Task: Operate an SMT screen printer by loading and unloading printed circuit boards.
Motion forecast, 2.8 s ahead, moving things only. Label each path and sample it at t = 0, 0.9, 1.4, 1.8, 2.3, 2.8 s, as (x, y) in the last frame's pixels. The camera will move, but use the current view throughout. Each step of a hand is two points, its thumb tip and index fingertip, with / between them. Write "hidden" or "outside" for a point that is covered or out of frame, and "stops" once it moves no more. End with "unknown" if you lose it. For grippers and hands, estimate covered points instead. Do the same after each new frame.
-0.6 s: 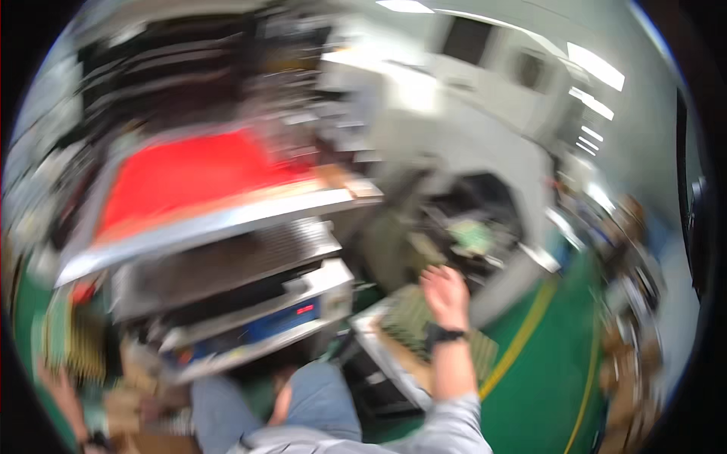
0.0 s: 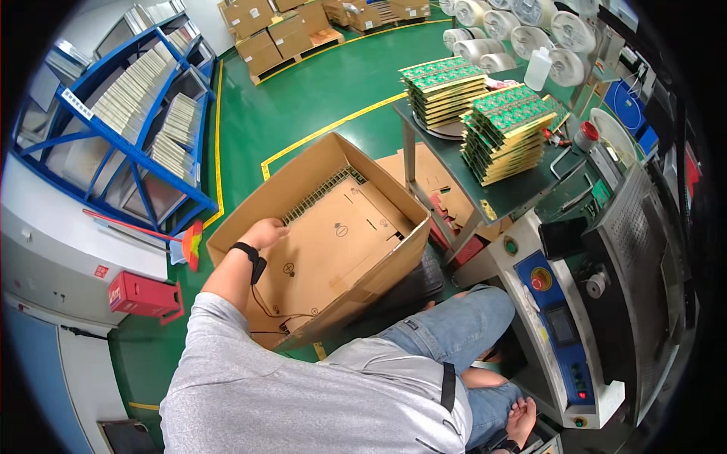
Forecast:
narrow brown cardboard sheet: (370, 212) (377, 213) (364, 214) (399, 167) hidden hidden
left hand: (289, 232)/(282, 226) (358, 196)/(348, 189) (336, 186)/(338, 178) (358, 159)/(358, 150) (329, 188)/(330, 184) (295, 238)/(283, 224)

